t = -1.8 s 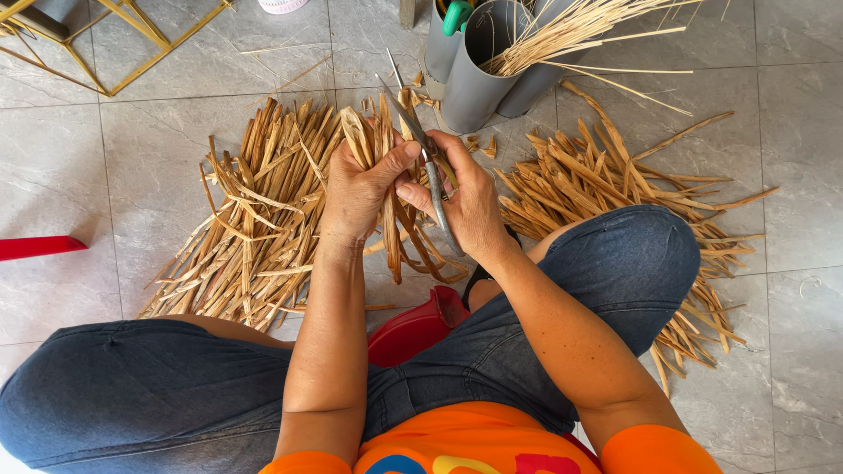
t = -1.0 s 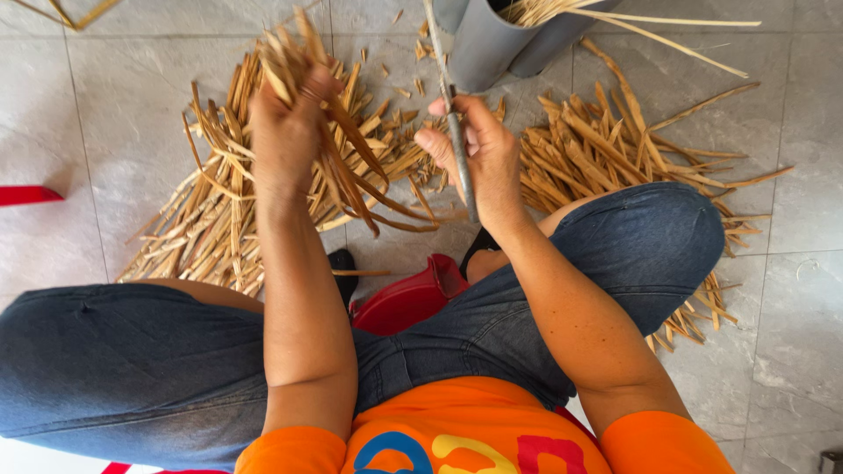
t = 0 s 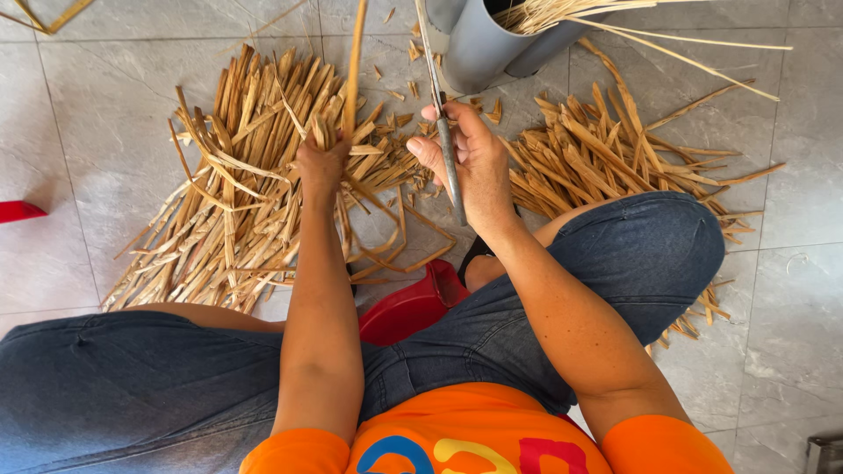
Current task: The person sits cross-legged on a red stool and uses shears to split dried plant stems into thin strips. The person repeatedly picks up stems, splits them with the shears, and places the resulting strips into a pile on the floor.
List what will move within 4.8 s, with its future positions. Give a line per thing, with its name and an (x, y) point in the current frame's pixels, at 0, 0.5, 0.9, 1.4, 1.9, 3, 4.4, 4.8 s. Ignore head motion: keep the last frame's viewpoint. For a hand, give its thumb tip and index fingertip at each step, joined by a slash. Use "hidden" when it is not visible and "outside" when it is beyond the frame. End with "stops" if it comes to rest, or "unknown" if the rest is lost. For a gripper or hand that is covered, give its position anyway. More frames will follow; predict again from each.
metal shears: (441, 118) (498, 101) (430, 141) (444, 150) (434, 158) (446, 147) (454, 136) (458, 135)
bunch of dried stems: (336, 165) (399, 177) (390, 173) (365, 175) (374, 174) (337, 181) (350, 203) (360, 160)
left hand: (349, 138)/(339, 142) (426, 168)/(421, 153) (430, 158)/(400, 138) (390, 143)/(381, 126) (397, 145)/(391, 131) (338, 133)/(338, 112) (368, 177)/(349, 175) (377, 115)/(372, 108)
right hand: (413, 144)/(427, 114) (444, 143)/(460, 97) (411, 187)/(431, 130) (416, 210)/(443, 130) (406, 217)/(432, 137) (417, 183)/(432, 155) (422, 156)/(433, 131) (428, 158)/(440, 130)

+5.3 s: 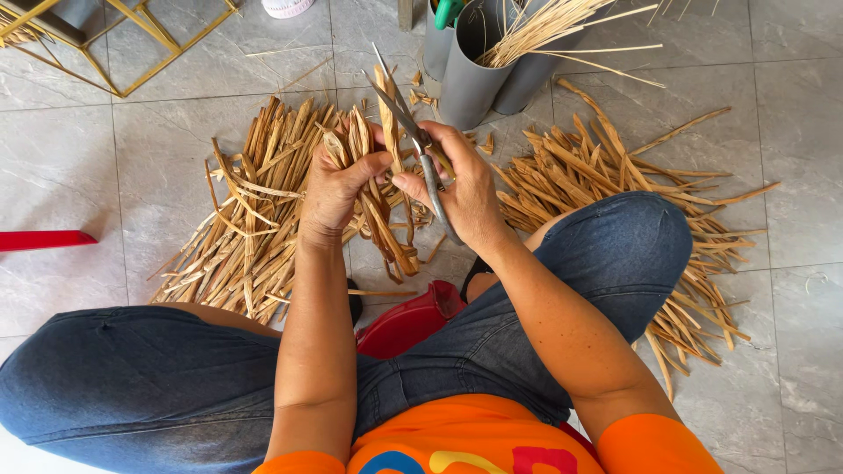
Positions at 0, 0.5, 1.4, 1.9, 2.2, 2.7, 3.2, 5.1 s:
metal shears: (421, 147) (423, 146) (412, 157) (418, 155) (422, 157) (408, 171) (396, 205) (680, 209)
bunch of dried stems: (373, 178) (366, 174) (374, 177) (378, 179) (374, 181) (367, 199) (367, 238) (657, 183)
left hand: (388, 156)/(381, 137) (367, 139)/(363, 125) (384, 150)/(378, 141) (391, 158)/(387, 142) (387, 154)/(383, 143) (368, 152)/(360, 134) (373, 218)/(348, 192) (356, 228)/(352, 214)
right hand: (394, 178)/(420, 127) (394, 180)/(418, 129) (387, 191)/(409, 145) (390, 188)/(409, 145) (394, 185)/(407, 146) (386, 206)/(387, 169) (374, 244)/(371, 200) (667, 217)/(679, 200)

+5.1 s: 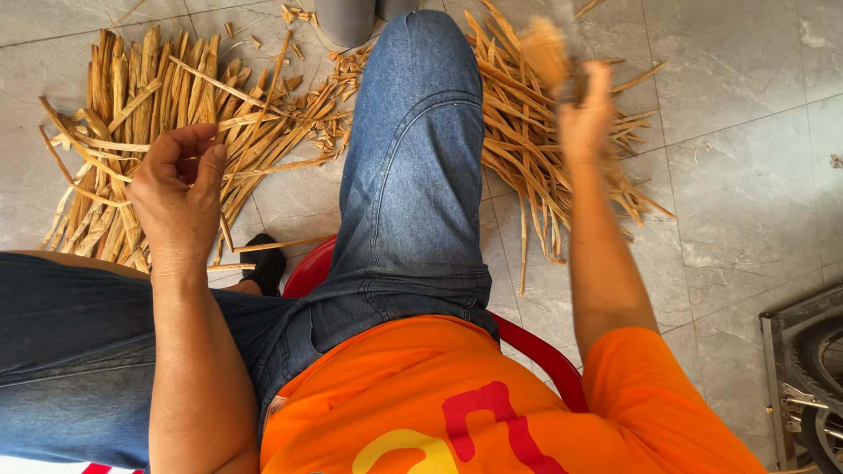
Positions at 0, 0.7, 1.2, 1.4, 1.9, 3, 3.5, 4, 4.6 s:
metal shears: (574, 87) (613, 52) (256, 22) outside (278, 32) (248, 74) (214, 145) (222, 135) (225, 139)
bunch of dried stems: hidden hidden hidden (211, 140) (156, 70) (208, 54) (161, 153) (154, 161) (169, 155)
left hand: (218, 148)/(209, 132) (104, 85)/(114, 99) (218, 144)/(207, 134) (236, 152)/(216, 153) (155, 71)/(136, 66) (213, 136)/(182, 105) (138, 139)/(110, 121) (128, 150)/(142, 130) (188, 154)/(139, 129)
right hand: (565, 98)/(572, 78) outside (232, 57)/(238, 24) (257, 46)/(262, 18) (265, 73)/(271, 43) (216, 102)/(219, 78) (217, 185)/(198, 136) (217, 197)/(204, 111) (217, 192)/(203, 115)

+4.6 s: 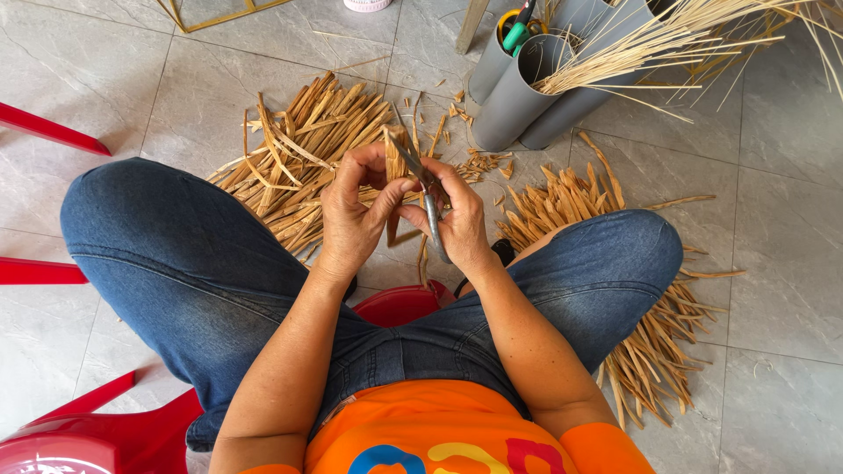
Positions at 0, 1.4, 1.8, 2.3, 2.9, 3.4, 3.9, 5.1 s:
metal shears: (423, 182) (417, 186) (419, 187) (476, 161) (505, 146) (500, 148) (490, 151) (494, 142)
bunch of dried stems: (395, 178) (394, 191) (391, 199) (348, 177) (380, 139) (375, 163) (429, 123) (466, 122)
left hand: (407, 182)/(390, 155) (397, 171)/(409, 148) (399, 175)/(409, 159) (338, 125)/(352, 114) (388, 127)/(378, 134) (382, 173)/(388, 160) (439, 106)/(439, 97) (476, 116)/(483, 106)
right hand: (396, 213)/(418, 161) (393, 210)/(413, 171) (394, 208)/(415, 173) (450, 168)/(452, 160) (482, 151)/(482, 147) (478, 152)/(479, 150) (466, 159)/(473, 152) (461, 163)/(489, 133)

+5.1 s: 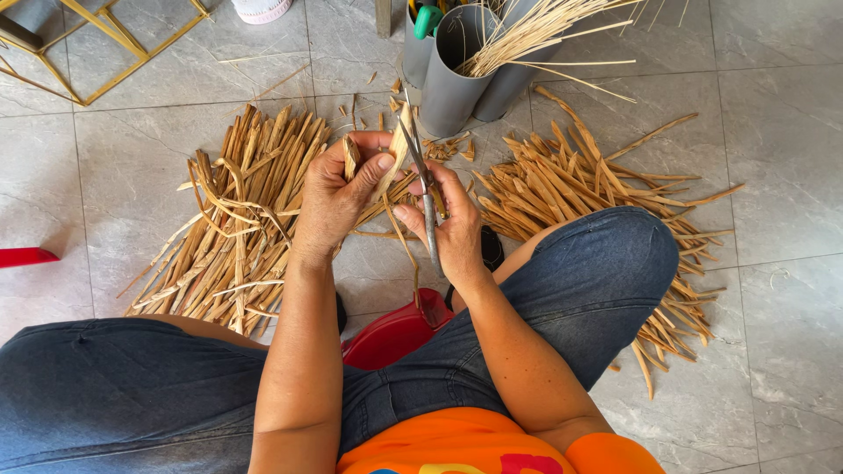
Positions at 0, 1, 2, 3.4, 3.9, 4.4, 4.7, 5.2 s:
metal shears: (423, 174) (428, 176) (463, 160) (431, 171) (439, 159) (401, 195) (372, 222) (426, 176)
bunch of dried stems: (382, 169) (394, 176) (269, 143) (369, 209) (373, 170) (340, 168) (296, 172) (361, 194)
left hand: (389, 160)/(395, 143) (417, 168)/(413, 160) (261, 116)/(262, 107) (386, 213)/(377, 204) (393, 149)/(394, 143) (349, 131)/(349, 116) (293, 123)/(294, 110) (386, 170)/(389, 162)
right hand: (393, 209)/(415, 164) (397, 208)/(427, 159) (432, 177)/(441, 159) (409, 185)/(419, 165) (414, 183)/(434, 152) (384, 223)/(388, 192) (366, 254)/(369, 221) (400, 214)/(417, 166)

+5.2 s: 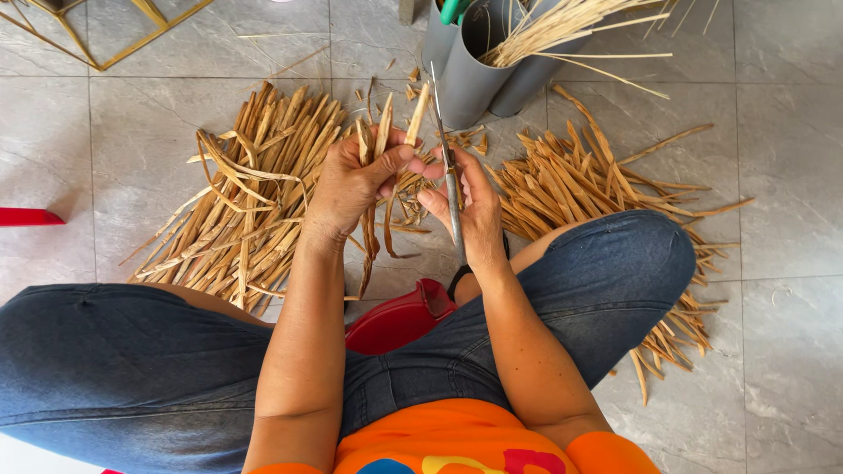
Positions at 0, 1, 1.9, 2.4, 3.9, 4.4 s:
metal shears: (447, 158) (465, 157) (449, 150) (463, 151) (444, 163) (434, 159)
bunch of dried stems: (379, 171) (180, 184) (357, 229) (365, 163) (286, 162) (331, 175)
left hand: (407, 148)/(410, 142) (114, 125)/(152, 148) (374, 229)/(373, 225) (382, 161)/(382, 162) (286, 114)/(284, 127) (340, 173)/(335, 172)
right hand: (418, 194)/(437, 148) (440, 170)/(439, 156) (428, 163)/(428, 152) (439, 160)/(443, 148) (421, 173)/(421, 166) (413, 171)/(413, 165)

